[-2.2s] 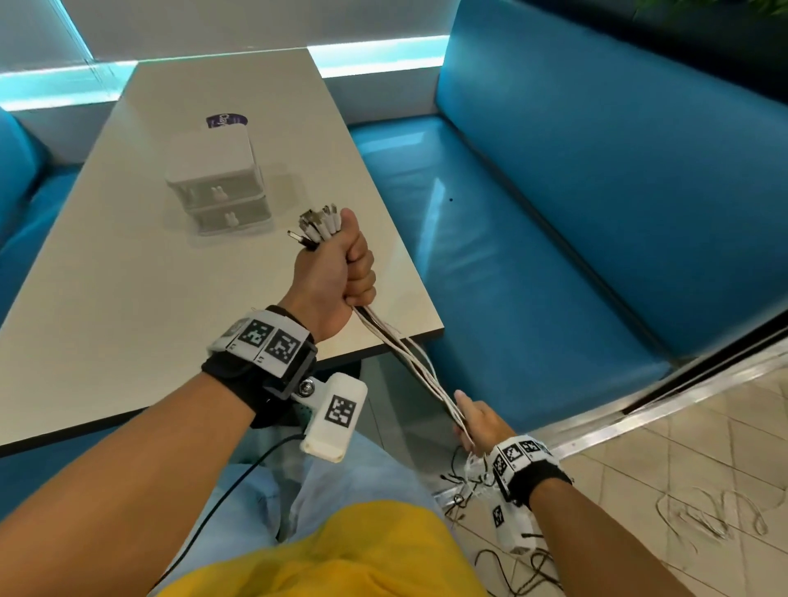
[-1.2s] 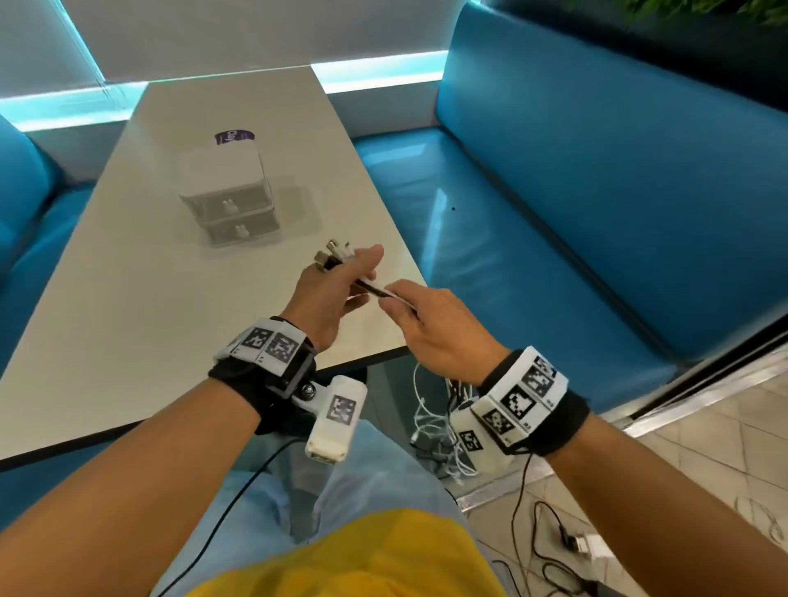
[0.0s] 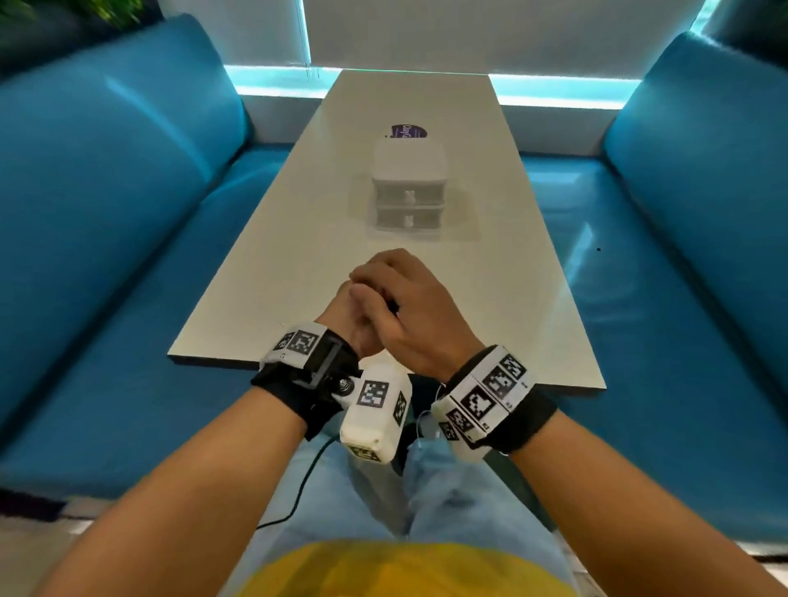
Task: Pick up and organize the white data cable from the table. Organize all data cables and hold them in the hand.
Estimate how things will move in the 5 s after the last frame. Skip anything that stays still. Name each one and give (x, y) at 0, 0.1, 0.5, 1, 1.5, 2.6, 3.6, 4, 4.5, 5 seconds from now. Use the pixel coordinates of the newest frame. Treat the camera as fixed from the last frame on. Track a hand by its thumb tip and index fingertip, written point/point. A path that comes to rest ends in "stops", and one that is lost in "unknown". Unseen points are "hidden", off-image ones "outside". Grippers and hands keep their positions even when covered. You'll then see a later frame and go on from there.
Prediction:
bundle of white and black data cables: (396, 338) (398, 340) (406, 341) (404, 352) (402, 353) (426, 300) (426, 307) (440, 307) (433, 315) (433, 311)
left hand: (407, 273)/(395, 279) (387, 269)/(400, 273) (405, 256)/(429, 258) (397, 267)/(423, 257) (403, 260)/(426, 263) (445, 307)/(448, 282) (449, 325)/(437, 332) (460, 326)/(446, 336) (438, 318)/(434, 306) (452, 316)/(446, 318)
right hand: (359, 287)/(350, 280) (364, 273)/(350, 274) (387, 247)/(371, 268) (373, 263)/(366, 276) (368, 260)/(369, 277) (390, 220)/(411, 270) (382, 239)/(422, 250) (409, 205)/(427, 246) (416, 199)/(424, 250) (441, 169)/(437, 234)

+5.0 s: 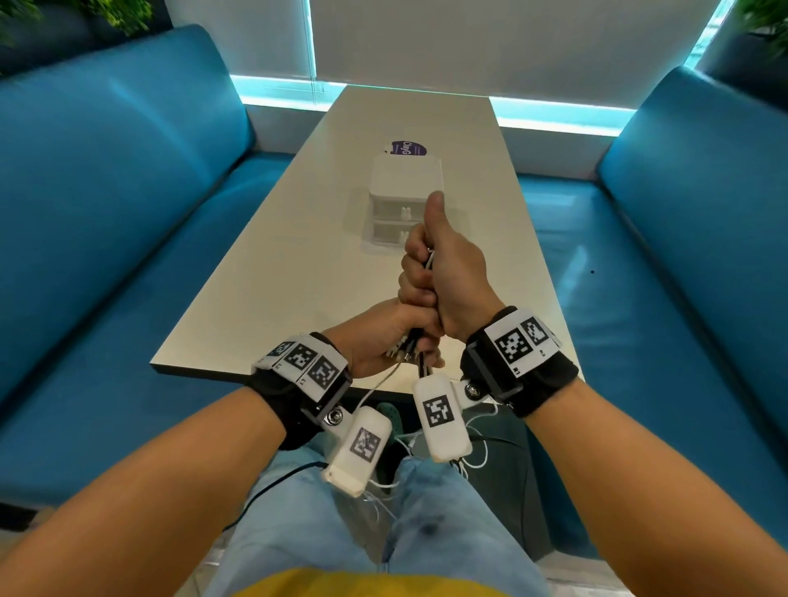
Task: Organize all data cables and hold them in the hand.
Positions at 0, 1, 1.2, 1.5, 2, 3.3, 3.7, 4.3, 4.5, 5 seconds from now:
bundle of white and black data cables: (422, 332) (349, 285) (353, 287) (368, 296) (382, 303) (396, 318) (411, 334) (406, 345) (398, 344) (410, 330)
left hand: (442, 338)/(436, 340) (354, 262)/(371, 254) (351, 261)/(372, 262) (387, 276)/(391, 303) (396, 359)/(398, 339) (420, 361)/(382, 345) (442, 381)/(406, 365) (450, 377)/(437, 391) (439, 369)/(414, 384) (407, 307)/(382, 290)
right hand: (436, 191)/(429, 254) (360, 352)/(375, 360) (374, 328)/(392, 339) (380, 309)/(395, 322) (378, 324)/(403, 299) (382, 285)/(371, 255) (382, 315)/(374, 281) (374, 272)/(378, 280) (368, 272)/(372, 280) (391, 249)/(395, 258)

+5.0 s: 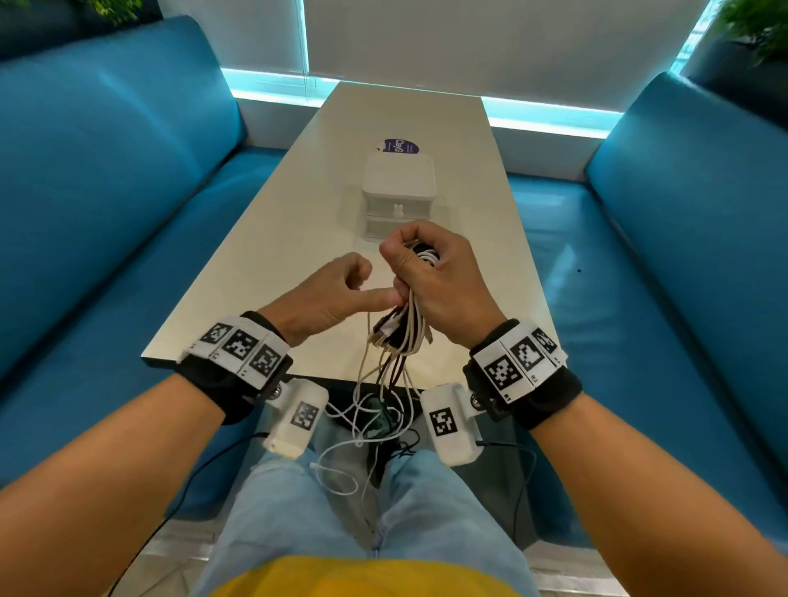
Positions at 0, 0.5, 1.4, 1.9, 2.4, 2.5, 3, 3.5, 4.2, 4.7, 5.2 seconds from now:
bundle of white and black data cables: (401, 322) (388, 312) (388, 340) (385, 327) (332, 259) (316, 260) (345, 288) (329, 287) (360, 305) (362, 304) (377, 286)
left hand: (399, 300)/(374, 285) (421, 338)/(417, 341) (427, 350)/(436, 353) (423, 335)/(414, 343) (350, 203)/(336, 238) (337, 206)/(324, 236) (368, 289)/(361, 294) (363, 276)/(362, 310) (403, 324)/(381, 344) (384, 337)/(356, 329) (402, 320)/(384, 313)
right hand: (383, 244)/(388, 253) (364, 227)/(366, 243) (379, 205)/(401, 252) (404, 189)/(382, 244) (326, 334)/(330, 342) (331, 347)/(338, 355) (345, 335)/(354, 337) (350, 324)/(355, 318) (370, 323)/(378, 273) (366, 326)/(370, 291) (373, 295)/(389, 292)

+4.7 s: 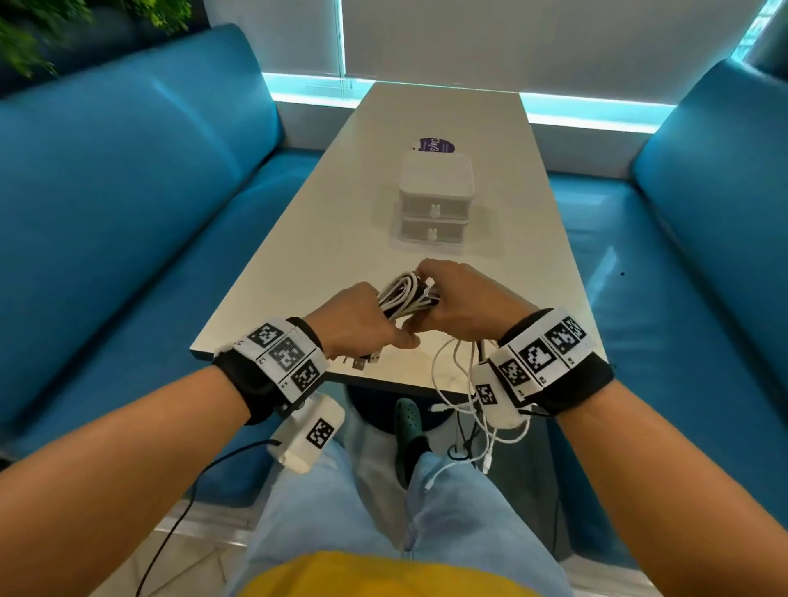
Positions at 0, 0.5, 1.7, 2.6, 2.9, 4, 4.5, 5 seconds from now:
bundle of white and black data cables: (401, 305) (418, 287) (442, 336) (464, 338) (470, 344) (394, 280) (361, 285) (338, 299)
left hand: (423, 339)/(395, 330) (442, 322)/(424, 314) (463, 394)/(440, 384) (497, 373)/(516, 356) (494, 375)/(499, 383) (435, 267)/(423, 288) (385, 248)/(378, 275) (354, 260)/(348, 282)
right hand: (405, 327)/(409, 292) (416, 297)/(430, 294) (404, 291)/(422, 280) (461, 262)/(485, 270) (454, 269)/(486, 276) (392, 333)/(407, 263) (391, 335)/(408, 348) (412, 341)/(438, 360)

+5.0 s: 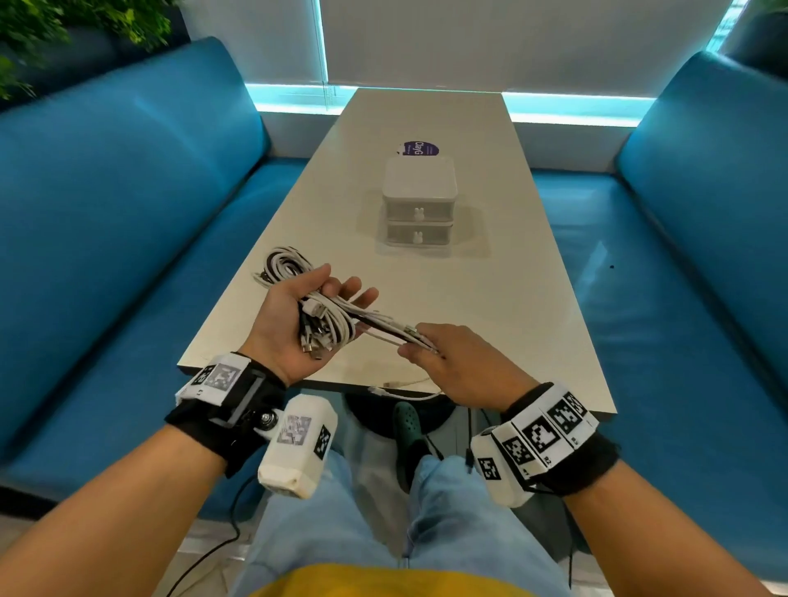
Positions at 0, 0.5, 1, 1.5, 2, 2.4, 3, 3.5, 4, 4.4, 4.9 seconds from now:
bundle of white and black data cables: (320, 308) (332, 298) (329, 308) (346, 305) (342, 324) (362, 327) (342, 327) (348, 332) (355, 295) (332, 290) (330, 284)
left hand: (334, 268)/(328, 290) (346, 272)/(347, 284) (334, 275)/(337, 290) (368, 274)/(361, 303) (383, 313)/(368, 331) (397, 361)/(397, 365) (374, 310)/(359, 329) (383, 311)/(366, 340) (385, 266)/(368, 291) (359, 249)/(347, 278) (359, 246)/(348, 277)
right hand: (398, 346)/(424, 364) (372, 345)/(365, 276) (355, 357)/(371, 365) (365, 365)/(377, 361) (376, 362)/(386, 352) (355, 387)/(296, 348) (387, 373)/(393, 354) (406, 376)/(401, 361) (341, 377)/(369, 373) (341, 388)/(367, 323) (344, 348)/(363, 361)

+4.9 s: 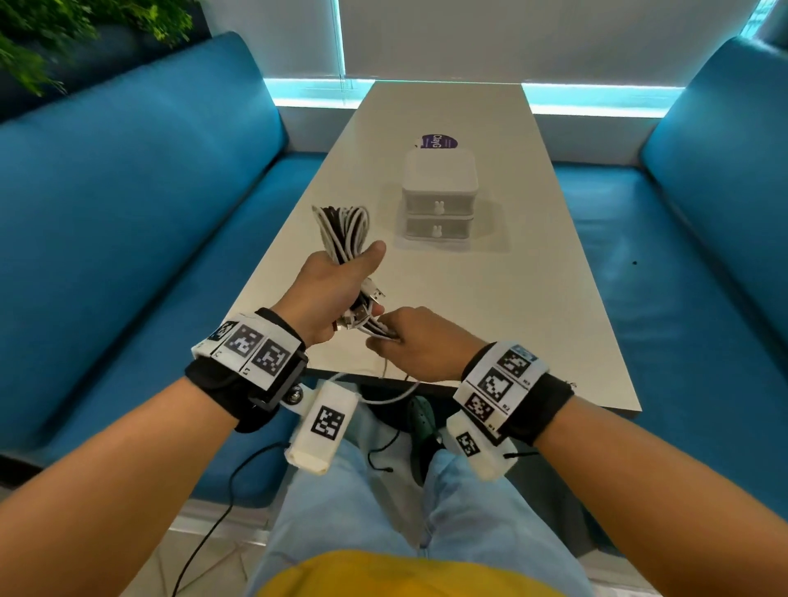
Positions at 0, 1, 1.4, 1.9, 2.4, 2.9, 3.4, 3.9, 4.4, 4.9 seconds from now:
bundle of white and black data cables: (353, 277) (392, 311) (384, 317) (390, 320) (390, 305) (401, 287) (415, 308) (422, 296) (423, 285) (416, 300)
left hand: (383, 239)/(371, 270) (435, 336)/(430, 333) (420, 334)/(418, 339) (415, 393)/(404, 365) (394, 353)/(404, 335) (416, 338)/(413, 333) (431, 373)/(430, 357) (449, 355)/(462, 324) (447, 328)/(453, 275) (440, 345)/(448, 326)
right hand: (367, 340)/(385, 353) (395, 364)/(397, 355) (390, 379)/(393, 355) (383, 356)/(409, 329) (415, 313)/(425, 310) (398, 259)/(418, 277) (384, 295)/(402, 261) (396, 284)/(404, 260) (405, 262)/(422, 236) (381, 261)/(398, 250)

